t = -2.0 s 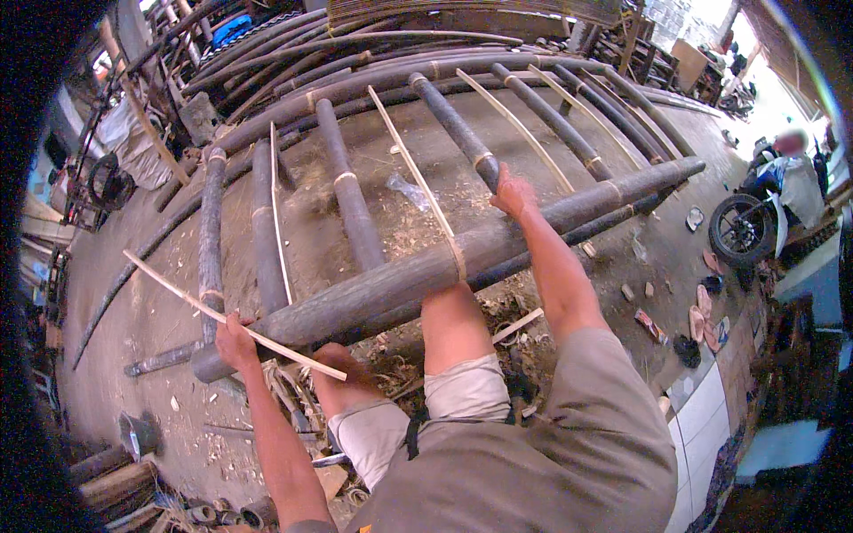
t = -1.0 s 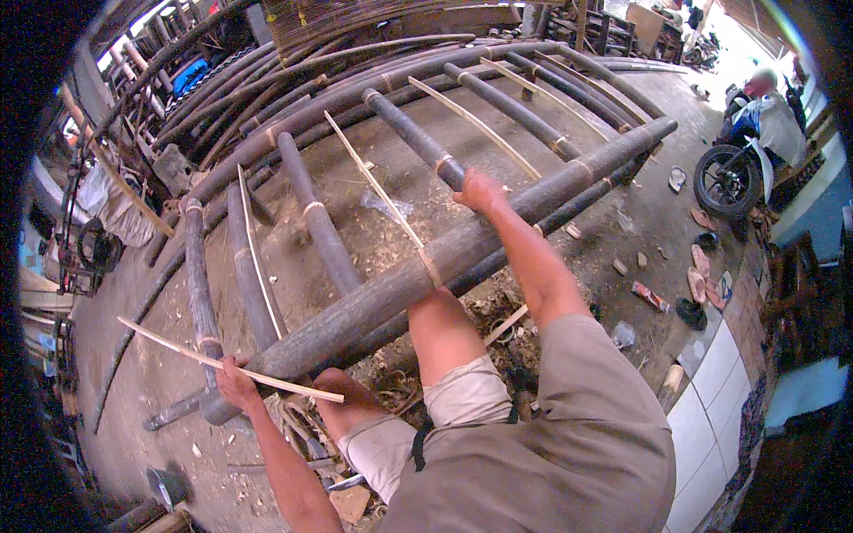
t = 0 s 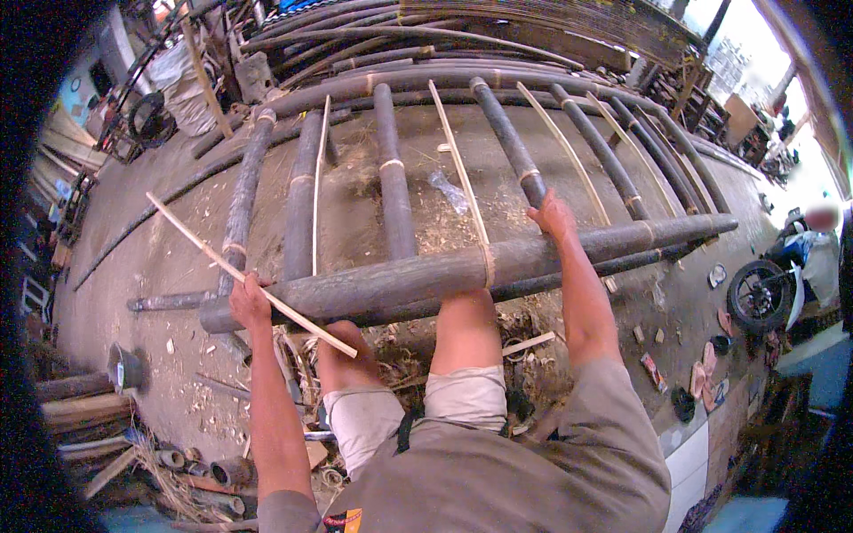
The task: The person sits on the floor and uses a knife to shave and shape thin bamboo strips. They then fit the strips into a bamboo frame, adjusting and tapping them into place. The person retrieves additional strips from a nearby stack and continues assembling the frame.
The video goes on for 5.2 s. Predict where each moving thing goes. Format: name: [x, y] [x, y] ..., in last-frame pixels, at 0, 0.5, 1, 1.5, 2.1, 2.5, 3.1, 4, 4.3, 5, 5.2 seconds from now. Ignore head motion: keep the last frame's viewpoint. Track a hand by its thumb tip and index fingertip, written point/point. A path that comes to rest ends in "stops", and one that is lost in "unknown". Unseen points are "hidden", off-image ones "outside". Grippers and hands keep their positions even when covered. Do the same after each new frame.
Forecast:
thin bamboo strip: [248, 281] [249, 281] [244, 285] [246, 283] [236, 295] [245, 287] [242, 284] stops

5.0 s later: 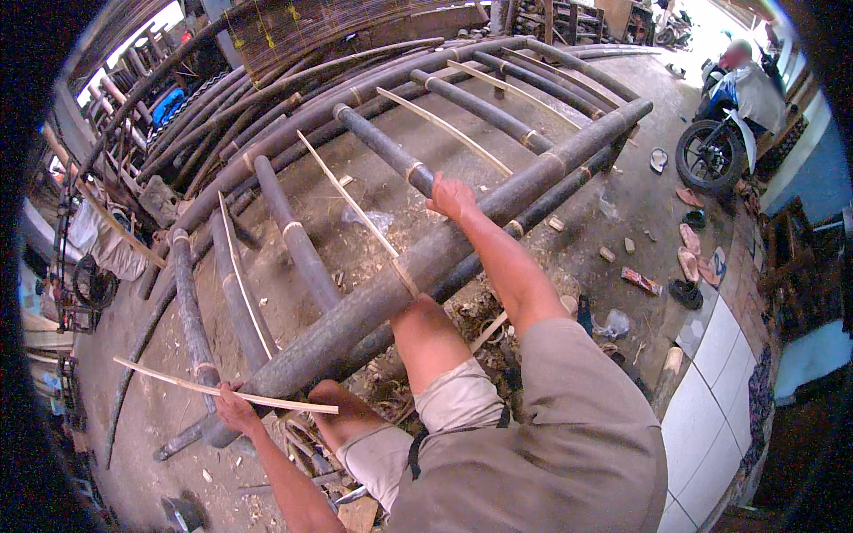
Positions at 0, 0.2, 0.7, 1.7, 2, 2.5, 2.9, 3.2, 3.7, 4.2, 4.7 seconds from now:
thin bamboo strip: [223, 393] [224, 394] [225, 393] [239, 388] [243, 392] [247, 384] stops
left hand: [224, 387]/[237, 388] [225, 387]/[236, 389] [226, 388]/[236, 388] [231, 379]/[236, 384] [234, 382]/[233, 386] [238, 374]/[237, 382] [240, 373]/[240, 381] [242, 371]/[241, 381] [237, 371]/[242, 380] stops

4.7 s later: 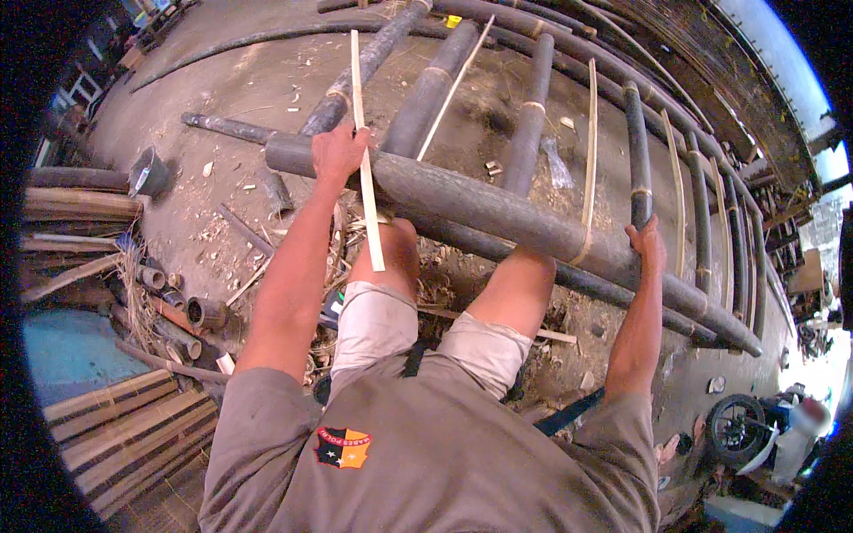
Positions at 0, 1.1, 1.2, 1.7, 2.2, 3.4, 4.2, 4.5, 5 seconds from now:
thin bamboo strip: [363, 147] [359, 143] [358, 143] [351, 145] [350, 144] [349, 141] [364, 142] [367, 144] [381, 169]
left hand: [366, 129]/[356, 137] [362, 130]/[353, 138] [361, 129]/[352, 137] [357, 130]/[349, 137] [355, 128]/[349, 137] [355, 126]/[350, 136] [372, 133]/[352, 126] [373, 133]/[358, 138] [374, 121]/[393, 129]
right hand: [628, 228]/[654, 220] [629, 239]/[649, 233] [627, 238]/[648, 232] [624, 232]/[647, 232] [623, 231]/[646, 231] [622, 230]/[644, 230] [626, 233]/[648, 230] [627, 233]/[648, 230] [646, 223]/[656, 229]

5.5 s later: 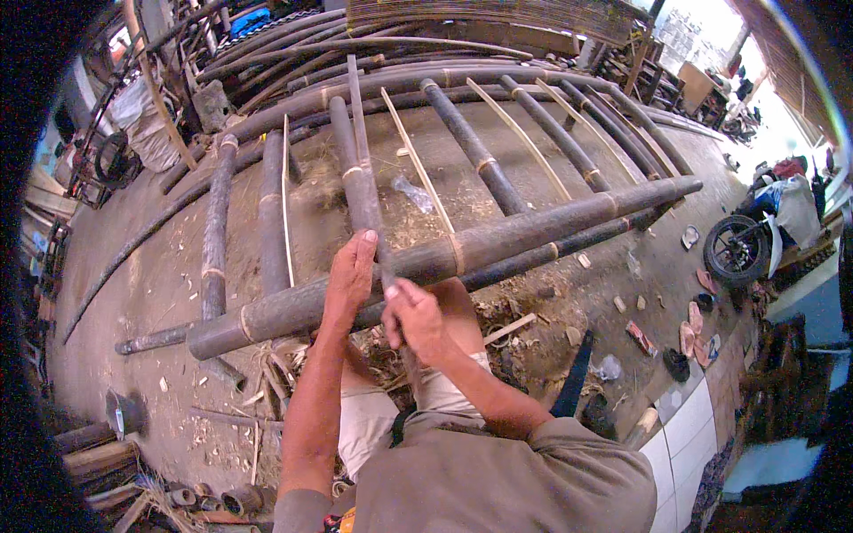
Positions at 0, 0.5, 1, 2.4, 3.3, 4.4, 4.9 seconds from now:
thin bamboo strip: [373, 220] [552, 174] [557, 184] stops
left hand: [367, 235]/[374, 235] [332, 271]/[319, 261] [332, 272]/[319, 266] [363, 331]/[335, 291] [365, 305]/[333, 276] [364, 327]/[334, 289] [365, 325]/[334, 290]
right hand: [392, 288]/[386, 296] [537, 179]/[531, 183] [538, 180]/[532, 184] [510, 150]/[529, 146] [420, 225]/[444, 196] [430, 214]/[451, 185] [427, 209]/[448, 181]

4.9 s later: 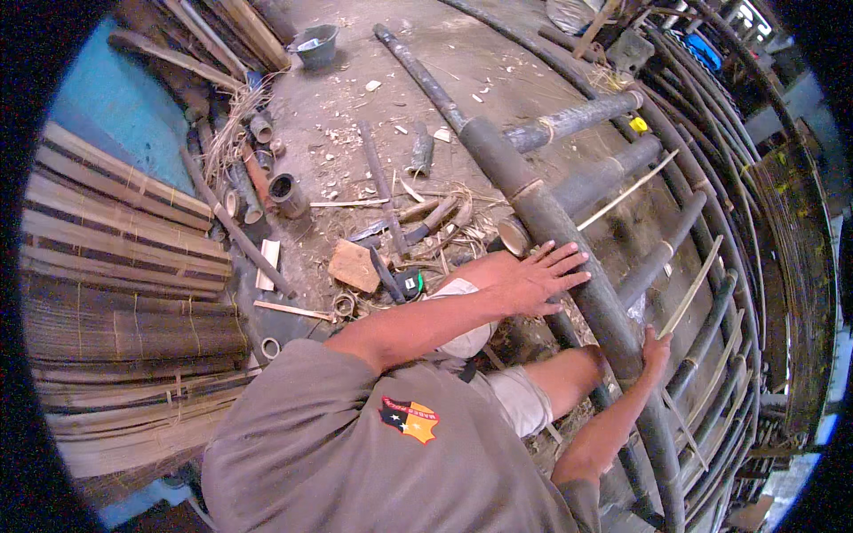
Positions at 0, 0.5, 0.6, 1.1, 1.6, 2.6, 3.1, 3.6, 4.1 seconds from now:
left hand: [557, 309]/[588, 274] [557, 313]/[587, 277] [555, 312]/[585, 276] [567, 276]/[582, 237] [576, 230]/[553, 213] [559, 245]/[556, 218] [363, 393]/[360, 384] [487, 315]/[459, 305] [272, 349]/[261, 352]
right hand: [649, 324]/[670, 333] [652, 325]/[671, 332] [650, 322]/[669, 330] [650, 324]/[669, 332] [646, 329]/[657, 336] [625, 350]/[646, 346] outside [599, 496]/[591, 494] outside/[555, 530]

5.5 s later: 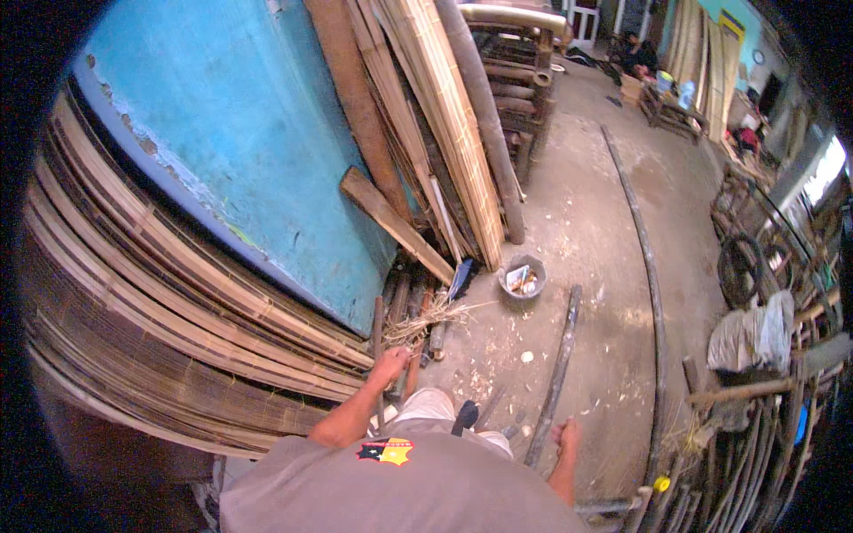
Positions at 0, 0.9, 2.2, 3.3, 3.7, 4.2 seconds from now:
bundle of long bamboo slats: [397, 113] [397, 113] [352, 146] [347, 116] [363, 154] [361, 164]
left hand: [406, 354]/[405, 360] [470, 239]/[466, 247] [383, 155]/[367, 148] [410, 136]/[397, 145] [397, 147]/[389, 161] [391, 156]/[390, 165]
right hand: [568, 420]/[559, 425] [587, 319]/[589, 325] [580, 299]/[584, 302] [566, 239]/[566, 248] [594, 275]/[599, 279] [581, 244]/[581, 250]

